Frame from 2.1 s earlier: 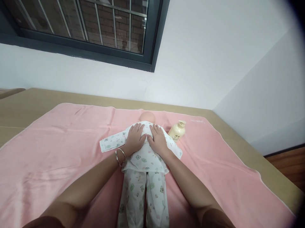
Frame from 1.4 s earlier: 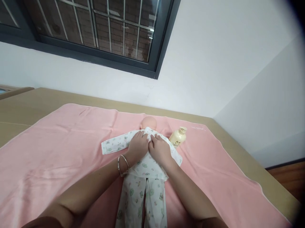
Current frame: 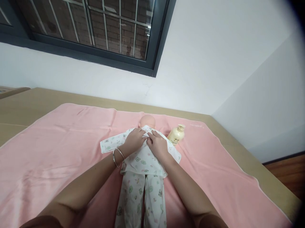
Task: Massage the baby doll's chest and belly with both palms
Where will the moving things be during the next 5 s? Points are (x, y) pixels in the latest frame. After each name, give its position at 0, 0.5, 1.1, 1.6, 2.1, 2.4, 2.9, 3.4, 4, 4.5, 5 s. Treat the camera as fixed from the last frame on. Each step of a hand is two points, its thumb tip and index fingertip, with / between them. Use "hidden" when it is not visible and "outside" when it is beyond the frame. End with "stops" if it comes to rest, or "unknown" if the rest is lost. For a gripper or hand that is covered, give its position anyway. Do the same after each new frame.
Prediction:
left hand: (145, 136)/(146, 137) (146, 137)/(144, 133) (145, 137)/(145, 128) (141, 136)/(143, 127) (141, 135)/(142, 128) (142, 133)/(144, 128) (165, 117)/(173, 120) (159, 125)/(168, 130) (141, 122)/(157, 124) unknown
right hand: (149, 138)/(147, 134) (149, 137)/(151, 129) (149, 137)/(148, 129) (147, 140)/(146, 130) (146, 140)/(144, 132) (165, 130)/(160, 124) (181, 128)/(178, 122) (179, 126)/(178, 125) (129, 186)/(137, 149) (140, 171)/(148, 140) (133, 192)/(137, 157)

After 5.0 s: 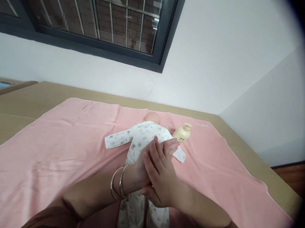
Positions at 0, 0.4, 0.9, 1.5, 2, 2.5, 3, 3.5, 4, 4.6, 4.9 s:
right hand: (138, 190)/(143, 155) (143, 148)/(145, 131) (153, 134)/(155, 126) (154, 132)/(156, 125) (155, 134)/(154, 127) (154, 132)/(154, 125) (153, 133)/(156, 126) (154, 135)/(155, 128) (154, 134)/(153, 127) (153, 133)/(155, 125) (153, 133)/(155, 125)

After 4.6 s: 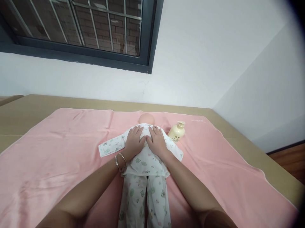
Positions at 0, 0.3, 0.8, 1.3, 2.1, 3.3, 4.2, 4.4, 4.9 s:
left hand: (143, 136)/(144, 128) (144, 136)/(144, 128) (144, 136)/(144, 128) (143, 136)/(141, 129) (143, 137)/(144, 132) (142, 138)/(143, 135) (142, 137)/(143, 129) stops
right hand: (148, 136)/(149, 127) (148, 136)/(149, 127) (148, 136)/(149, 127) (149, 136)/(152, 129) (148, 139)/(151, 130) (148, 140)/(149, 135) (148, 138)/(151, 128) stops

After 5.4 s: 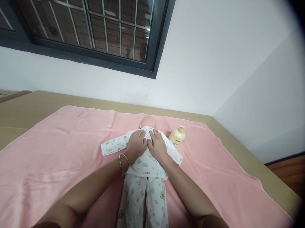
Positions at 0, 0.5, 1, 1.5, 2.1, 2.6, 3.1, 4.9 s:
left hand: (144, 138)/(147, 132) (145, 137)/(147, 131) (144, 137)/(146, 133) (145, 139)/(148, 135) (143, 137)/(145, 130) (139, 136)/(142, 130) (141, 136)/(144, 131) (150, 126)/(167, 132)
right hand: (149, 139)/(150, 131) (151, 139)/(151, 130) (151, 140)/(152, 132) (150, 141)/(149, 133) (154, 137)/(153, 128) (146, 143)/(145, 133) (148, 141)/(147, 133) (143, 156)/(150, 132)

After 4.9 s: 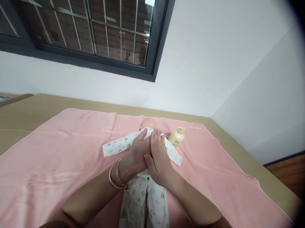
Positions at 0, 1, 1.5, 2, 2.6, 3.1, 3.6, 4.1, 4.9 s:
left hand: (151, 127)/(167, 133) (168, 184)/(170, 150) (161, 141)/(166, 134) unknown
right hand: (144, 155)/(151, 133) (132, 206)/(147, 155) (134, 185)/(147, 145) (152, 145)/(157, 127) (148, 138)/(152, 131) stops

